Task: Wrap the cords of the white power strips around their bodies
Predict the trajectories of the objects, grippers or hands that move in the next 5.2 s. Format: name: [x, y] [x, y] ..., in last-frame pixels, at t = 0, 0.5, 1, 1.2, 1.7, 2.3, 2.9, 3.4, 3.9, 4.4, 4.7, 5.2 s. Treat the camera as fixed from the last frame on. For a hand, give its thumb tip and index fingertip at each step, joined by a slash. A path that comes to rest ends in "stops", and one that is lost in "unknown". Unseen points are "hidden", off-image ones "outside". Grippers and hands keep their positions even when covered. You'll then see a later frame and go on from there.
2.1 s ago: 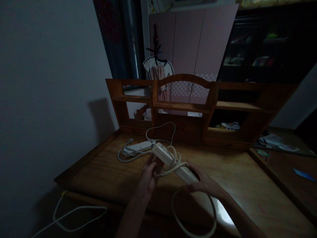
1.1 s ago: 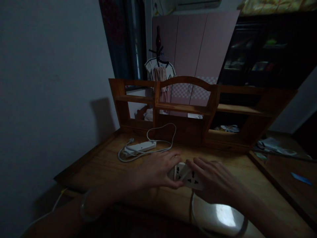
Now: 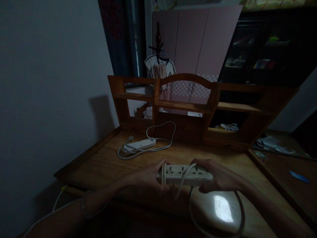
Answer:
white Philips power strip with cord: [184, 174] [182, 174] [180, 184] [180, 184] [190, 192] [191, 194] [190, 200] [196, 216] [188, 183] [185, 183] [185, 180] [183, 176]
left hand: [168, 192]/[172, 170] [166, 170]/[166, 162] [167, 187]/[167, 166] [167, 189]/[168, 168] [170, 202]/[177, 176] [176, 202]/[178, 171] [173, 192]/[168, 167] [172, 186]/[170, 172] [161, 154]/[169, 149] [176, 163]/[167, 143] [165, 163]/[168, 149] [167, 159]/[170, 143]
right hand: [203, 191]/[195, 174] [196, 186]/[189, 174] [190, 188]/[187, 180] [191, 182]/[189, 182] [187, 147]/[184, 151] [178, 154]/[182, 156] [184, 164]/[184, 167] [197, 221]/[176, 184] [180, 182]/[177, 167] [178, 182]/[177, 168] [178, 181]/[174, 161] [179, 184]/[180, 170]

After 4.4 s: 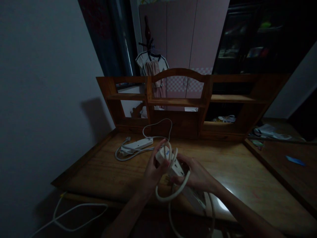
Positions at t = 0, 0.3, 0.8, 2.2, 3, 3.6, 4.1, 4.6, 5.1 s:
white Philips power strip with cord: [180, 178] [181, 176] [178, 173] [179, 172] [159, 155] [150, 168] [148, 143] [153, 139] [145, 155]
left hand: [169, 160]/[161, 141] [159, 161]/[163, 146] [159, 158]/[163, 141] [173, 163]/[170, 146] [145, 145]/[145, 140] [131, 144]/[141, 138] [141, 138]/[132, 133] [135, 130]/[133, 124] [130, 141]/[133, 137]
right hand: [173, 179]/[172, 165] [173, 178]/[169, 158] [175, 181]/[175, 166] [180, 185]/[177, 168] [191, 183]/[182, 161] [217, 145]/[220, 148] [208, 145]/[208, 149] [175, 155]/[172, 145] [205, 137]/[204, 138]

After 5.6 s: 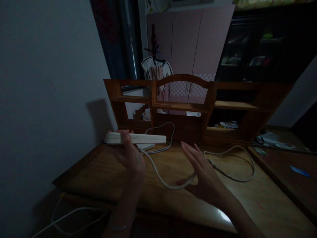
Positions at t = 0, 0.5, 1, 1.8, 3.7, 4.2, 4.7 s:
white Philips power strip with cord: [137, 139] [146, 158] [155, 169] [176, 202] [174, 162] [185, 179] [161, 142]
left hand: [124, 132]/[116, 135] [118, 143]/[130, 131] [135, 152]/[141, 141] [163, 168]/[166, 166] [143, 162]/[151, 153] [159, 176]/[157, 162] [150, 150]/[140, 137]
right hand: [181, 178]/[184, 148] [190, 198]/[200, 194] [205, 192]/[201, 185] [187, 203]/[179, 182] [178, 147]/[176, 152] unknown

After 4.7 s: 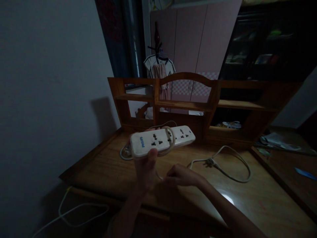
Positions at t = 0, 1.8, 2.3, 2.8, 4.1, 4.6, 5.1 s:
white Philips power strip with cord: [164, 140] [175, 166] [180, 165] [185, 164] [184, 172] [179, 150] [177, 139]
left hand: [154, 147]/[144, 134] [165, 158]/[157, 147] unknown
right hand: [165, 182]/[173, 185] [188, 175]/[188, 171] unknown

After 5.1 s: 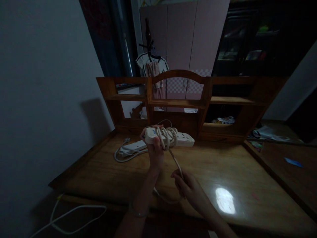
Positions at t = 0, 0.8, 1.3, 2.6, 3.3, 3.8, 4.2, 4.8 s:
white Philips power strip with cord: [169, 138] [169, 164] [170, 162] [170, 165] [186, 175] [188, 160] [187, 169] [178, 168]
left hand: [157, 135]/[157, 130] [156, 138]/[164, 141] unknown
right hand: [175, 174]/[173, 178] [187, 148]/[194, 142] [175, 156]/[169, 155] [195, 182]/[187, 181] [181, 162]/[178, 156] [190, 151]/[185, 159] [189, 158]/[181, 162] [187, 151]/[185, 158]

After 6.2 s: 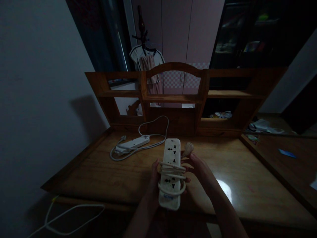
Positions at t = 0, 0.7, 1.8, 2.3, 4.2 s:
white Philips power strip with cord: [171, 173] [174, 171] [222, 152] stops
left hand: [160, 160]/[181, 162] [164, 165]/[174, 164] [215, 145]/[213, 146] [215, 142]/[214, 141] [233, 159]/[218, 149]
right hand: [190, 155]/[182, 155] [176, 180]/[182, 161] [222, 141]/[224, 146] [226, 140]/[226, 146] [241, 150]/[239, 150]

